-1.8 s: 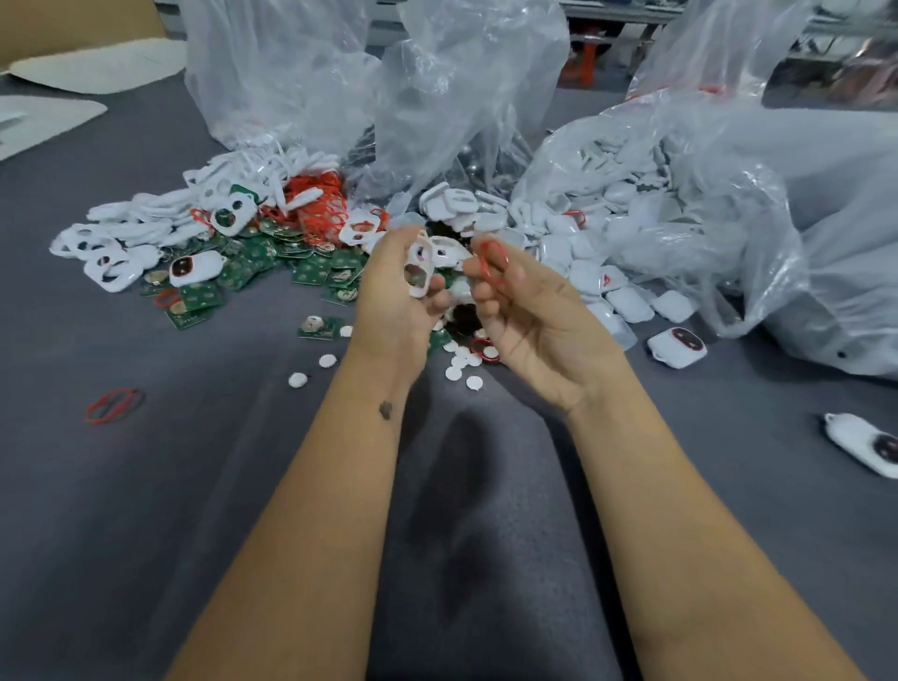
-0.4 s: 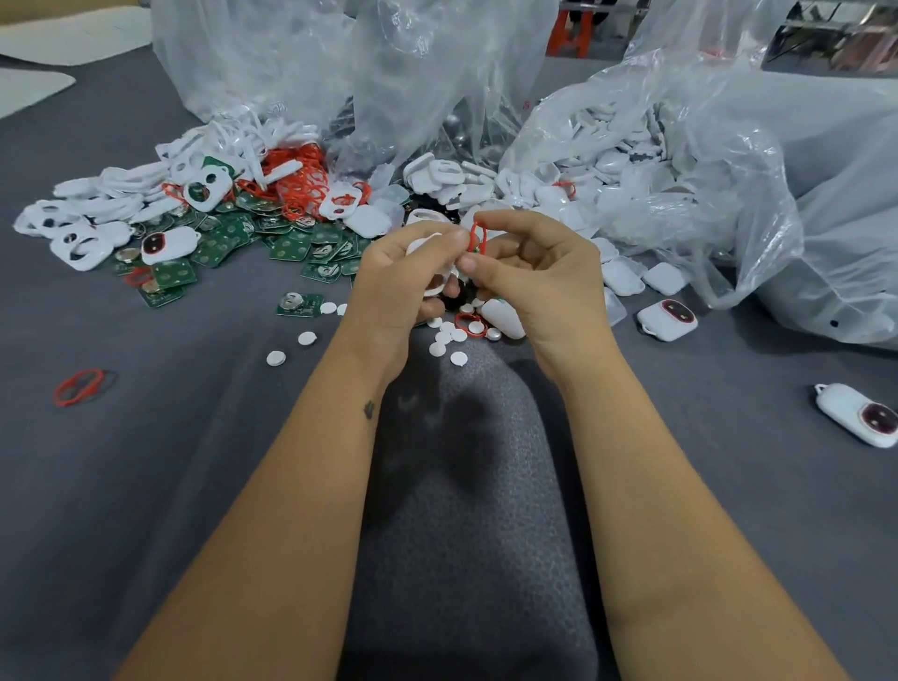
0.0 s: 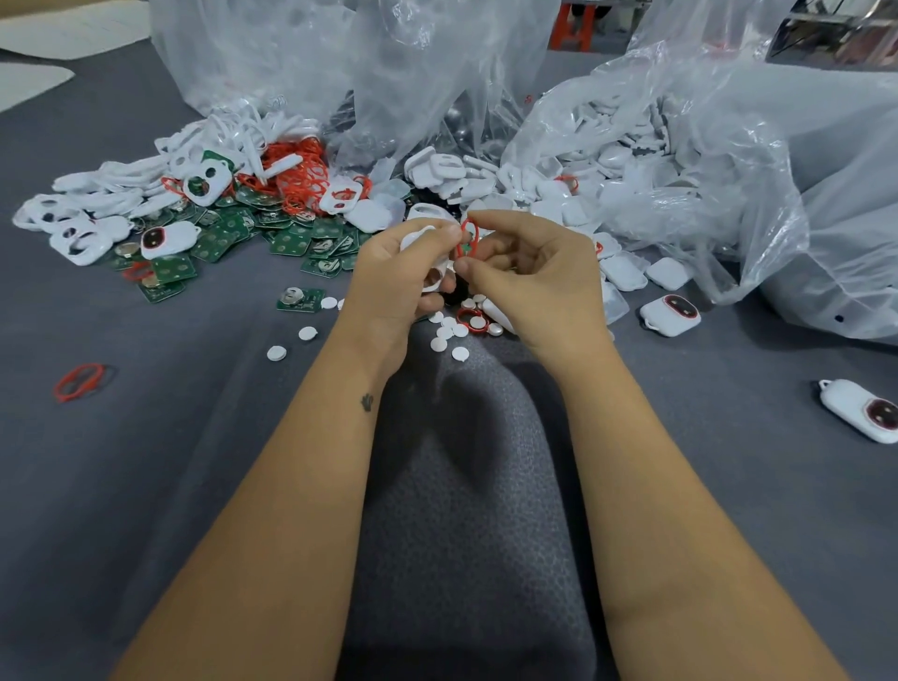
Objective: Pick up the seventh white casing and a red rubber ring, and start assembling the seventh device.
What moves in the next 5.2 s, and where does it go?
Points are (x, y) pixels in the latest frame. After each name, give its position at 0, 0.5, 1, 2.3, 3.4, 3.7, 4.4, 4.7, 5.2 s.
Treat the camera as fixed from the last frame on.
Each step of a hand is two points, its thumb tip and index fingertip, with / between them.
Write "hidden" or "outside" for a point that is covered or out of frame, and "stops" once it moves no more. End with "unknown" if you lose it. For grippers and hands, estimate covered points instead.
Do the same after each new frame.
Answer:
white front casing: (425, 254) (446, 233) (457, 237) (434, 234) (453, 240) (455, 246) (464, 222) (478, 222) (485, 224)
red rubber ring: (467, 240) (463, 246) (472, 249) (448, 238) (465, 247) (469, 250) (468, 240) (480, 241) (486, 216)
left hand: (450, 228)/(468, 235) (439, 227)/(462, 226) (458, 234)/(466, 246) (445, 238)/(459, 230) (461, 251)/(476, 248) (464, 255)/(480, 251) (469, 256)/(475, 237) (482, 260)/(487, 236) (461, 233)/(443, 197)
right hand: (460, 267)/(466, 218) (459, 262)/(472, 229) (470, 261)/(475, 243) (468, 243)/(466, 209) (474, 252)/(470, 258) (471, 258)/(468, 264) (477, 240)/(468, 242) (488, 229)/(478, 246) (503, 222)/(494, 230)

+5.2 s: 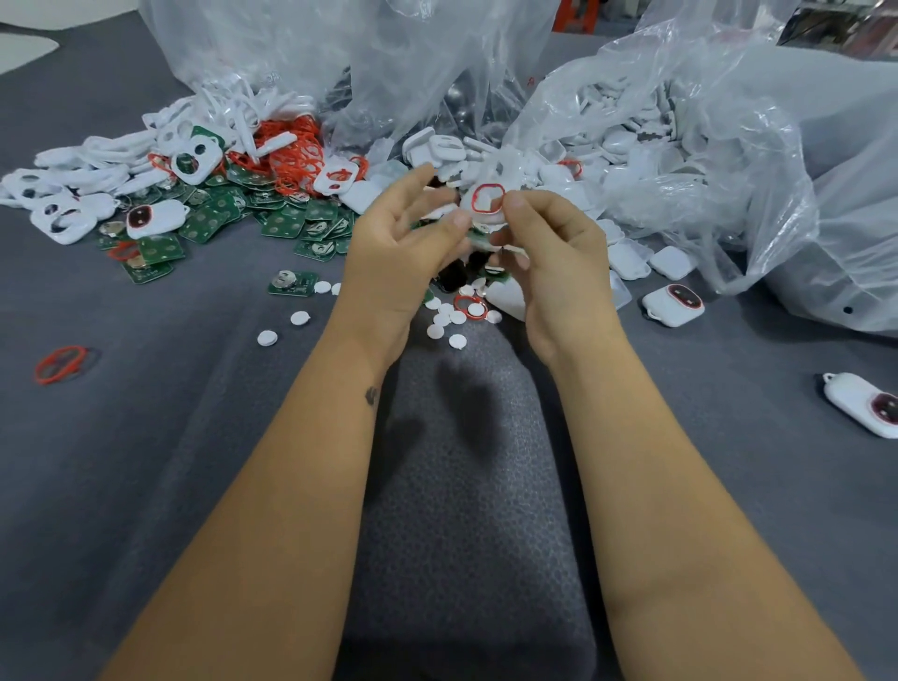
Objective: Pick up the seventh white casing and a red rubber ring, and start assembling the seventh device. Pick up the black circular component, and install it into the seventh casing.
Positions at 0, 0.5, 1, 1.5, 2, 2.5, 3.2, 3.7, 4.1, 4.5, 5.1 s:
white front casing: (485, 206) (328, 212) (352, 208) (407, 214) (411, 217) (414, 225) (447, 221) (457, 227) (463, 228) (441, 223) (316, 196)
red rubber ring: (487, 198) (343, 230) (373, 229) (405, 227) (408, 230) (420, 241) hidden hidden hidden hidden hidden
black oval lens piece: hidden (451, 272) (454, 272) (471, 228) (461, 224) (460, 222) (457, 228) (457, 240) (463, 239) (450, 235) (327, 205)
left hand: (461, 215)/(443, 177) (318, 192)/(333, 188) (365, 207)/(374, 192) (431, 222)/(434, 208) (440, 224)/(440, 209) (419, 209)/(439, 207) (443, 214)/(465, 208) (444, 218)/(468, 213) (445, 255)/(488, 220) (447, 238)/(472, 217) (326, 214)/(336, 184)
right hand: (504, 205)/(495, 212) (496, 230)/(480, 215) (446, 278)/(462, 273) (478, 259)/(464, 201) (477, 239)/(467, 206) (466, 236)/(464, 208) (478, 225)/(470, 217) (477, 236)/(468, 238) (475, 229)/(511, 218) (469, 227)/(479, 222) (426, 293)/(421, 288)

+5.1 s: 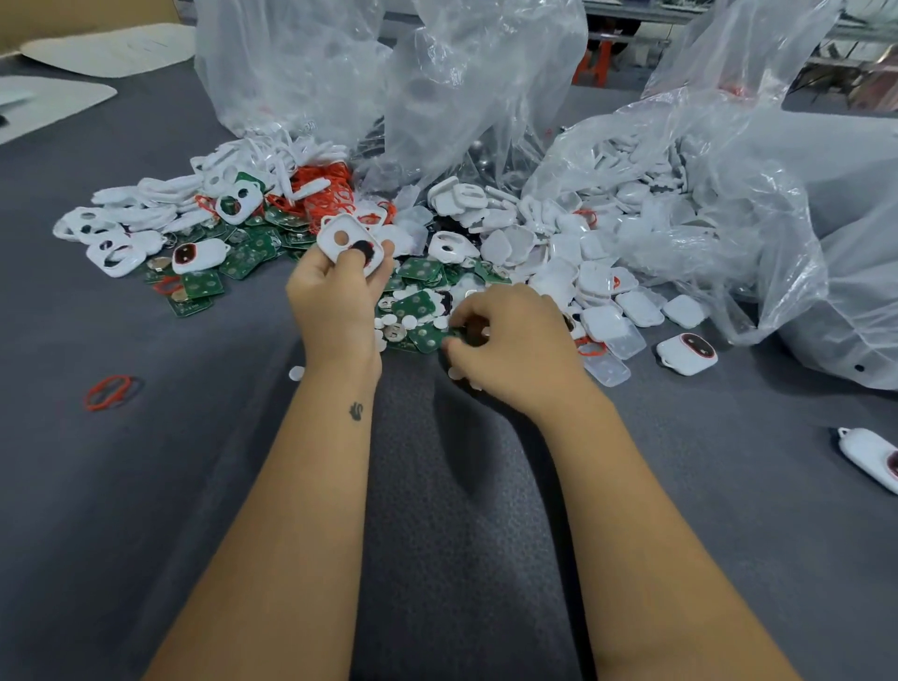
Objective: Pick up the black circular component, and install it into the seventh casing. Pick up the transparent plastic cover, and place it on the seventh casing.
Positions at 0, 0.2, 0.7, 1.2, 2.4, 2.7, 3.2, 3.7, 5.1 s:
white front casing: (351, 243) (364, 248) (434, 263) (470, 283) (491, 296) (497, 297) (478, 291) (462, 285) (461, 283)
black oval lens piece: (362, 253) (375, 259) (444, 274) (474, 296) (495, 313) (497, 315) (487, 306) (466, 295) (466, 293)
small white round button: hidden hidden (498, 282) (507, 270) (494, 287) (496, 286) (475, 279) (460, 274) (456, 271)
left hand: (359, 259)/(370, 233) (371, 262)/(382, 237) (436, 275)/(459, 258) (470, 296)/(494, 274) (485, 310)/(517, 290) (482, 314)/(516, 293) (480, 306)/(508, 294) (462, 291)/(479, 282) (465, 289)/(479, 270)
right hand: (449, 335)/(443, 330) (455, 342)/(446, 336) (501, 286)/(494, 270) (515, 274)/(507, 263) (495, 288)/(493, 280) (494, 289)/(521, 271) (496, 285)/(479, 285) (608, 322)/(620, 311) (526, 269)/(516, 264)

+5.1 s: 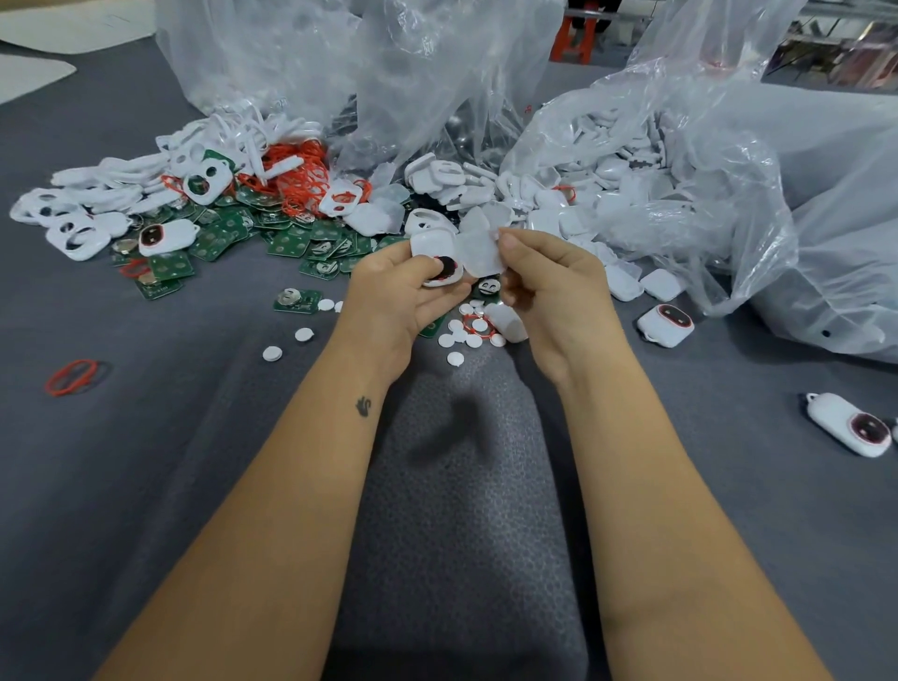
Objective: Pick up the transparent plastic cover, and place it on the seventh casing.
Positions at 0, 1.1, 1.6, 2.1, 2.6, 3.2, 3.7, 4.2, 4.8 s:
white front casing: (436, 258) (469, 291) (468, 292) (468, 292) (426, 264) (399, 253) (335, 233) (352, 237) (146, 229)
black oval lens piece: (442, 268) (466, 304) (465, 302) (463, 303) (431, 275) (402, 255) (347, 233) (365, 237) (159, 229)
transparent plastic cover: (480, 244) (470, 289) (469, 290) (466, 296) (428, 268) (401, 253) (342, 233) (359, 237) (154, 229)
green circuit board: (487, 288) (487, 288) (487, 288) (487, 288) (487, 288) (487, 288) (489, 275) (490, 262) (506, 287)
left hand: (441, 265)/(454, 245) (448, 251)/(488, 281) (447, 253)/(485, 280) (461, 279)/(484, 288) (434, 249)/(442, 248) (390, 240)/(395, 236) (329, 230)/(338, 215) (346, 234)/(355, 219) (143, 239)/(138, 212)
right hand: (501, 242)/(490, 237) (489, 262)/(472, 261) (486, 260)/(471, 266) (468, 276)/(479, 235) (573, 245)/(556, 236) (496, 289)/(501, 270) (466, 293)/(455, 280) (519, 240)/(507, 260) (331, 277)/(319, 256)

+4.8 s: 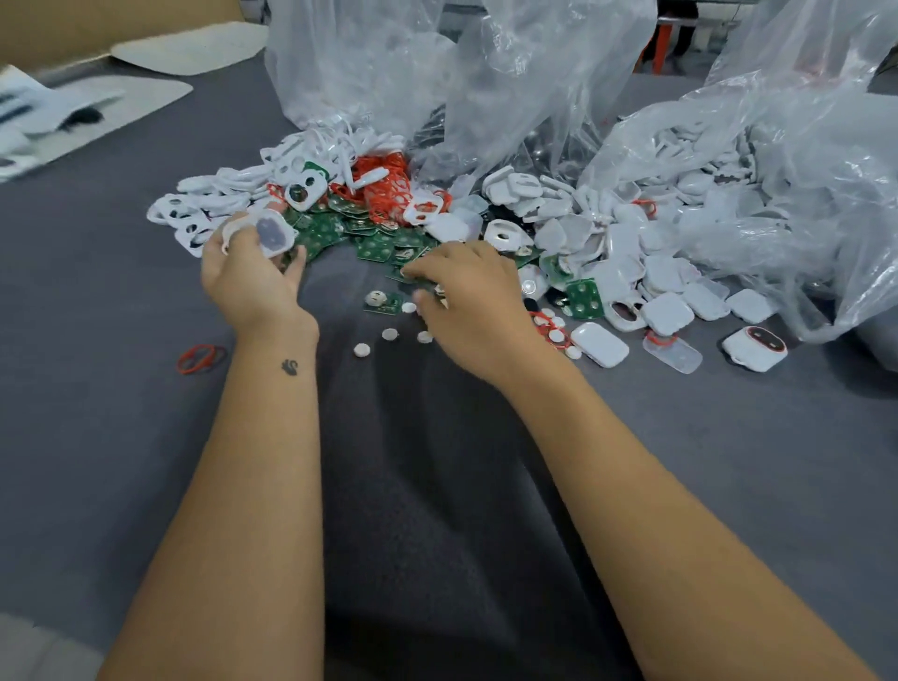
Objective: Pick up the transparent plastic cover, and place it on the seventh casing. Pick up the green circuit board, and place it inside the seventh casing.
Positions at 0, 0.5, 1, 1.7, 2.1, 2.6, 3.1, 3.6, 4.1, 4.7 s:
white front casing: (261, 233) (309, 237) (503, 267) (537, 279) (538, 279) (537, 281) (513, 268) (528, 277) (532, 277) (520, 274)
black oval lens piece: (271, 233) (320, 237) hidden hidden hidden hidden hidden hidden hidden hidden
transparent plastic cover: (267, 233) (316, 237) (505, 266) hidden hidden hidden hidden hidden hidden hidden
green circuit board with coin battery: (383, 300) (412, 276) (544, 265) (552, 279) (547, 280) (539, 277) (514, 267) (530, 276) (534, 273) (523, 269)
white back cover: hidden hidden hidden hidden hidden hidden (676, 269) (638, 249) (563, 272) (555, 279)
left hand: (258, 241)/(256, 218) (302, 238)/(304, 217) (502, 264)/(512, 250) (502, 250)/(541, 260) (513, 261)/(549, 262) (544, 279)/(562, 269) (513, 267)/(523, 255) (533, 273)/(544, 261) (558, 274)/(566, 262) (551, 280)/(552, 259)
right hand: (417, 283)/(406, 263) (407, 290)/(402, 274) (552, 272)/(555, 245) (569, 269)/(569, 258) (567, 270)/(567, 260) (556, 268)/(591, 248) (636, 312)/(656, 286) (622, 264)/(631, 247) (561, 276)/(567, 252) (562, 303)/(566, 259)

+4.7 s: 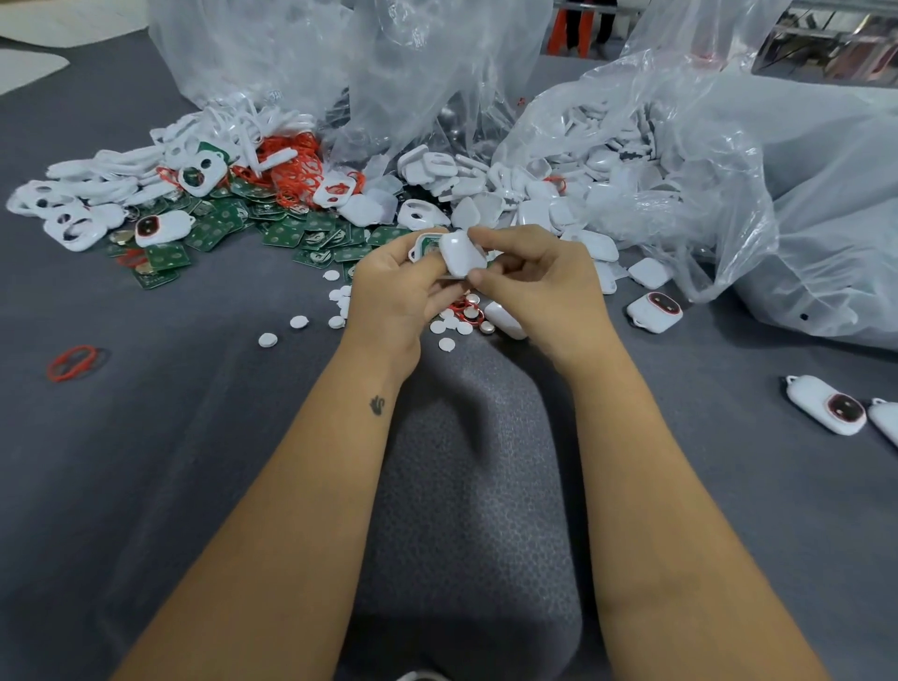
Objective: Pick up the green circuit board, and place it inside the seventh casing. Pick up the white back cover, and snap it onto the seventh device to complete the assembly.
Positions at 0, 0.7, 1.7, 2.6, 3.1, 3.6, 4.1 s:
white front casing: (429, 251) (447, 267) (451, 276) (450, 255) (459, 260) (468, 251) (471, 252)
green circuit board with coin battery: (431, 246) (447, 266) hidden hidden hidden hidden hidden
white back cover: (462, 254) (492, 231) (456, 272) (453, 248) (464, 255) (470, 245) (471, 248)
left hand: (460, 256)/(461, 235) (437, 241)/(452, 247) (440, 250)/(463, 258) (437, 242)/(459, 236) (448, 246)/(468, 252) (455, 237)/(460, 226) (447, 235)/(455, 224)
right hand: (471, 278)/(470, 234) (487, 254)/(492, 223) (452, 291)/(450, 251) (465, 253)/(465, 227) (473, 259)/(467, 245) (482, 242)/(473, 227) (462, 266)/(462, 230)

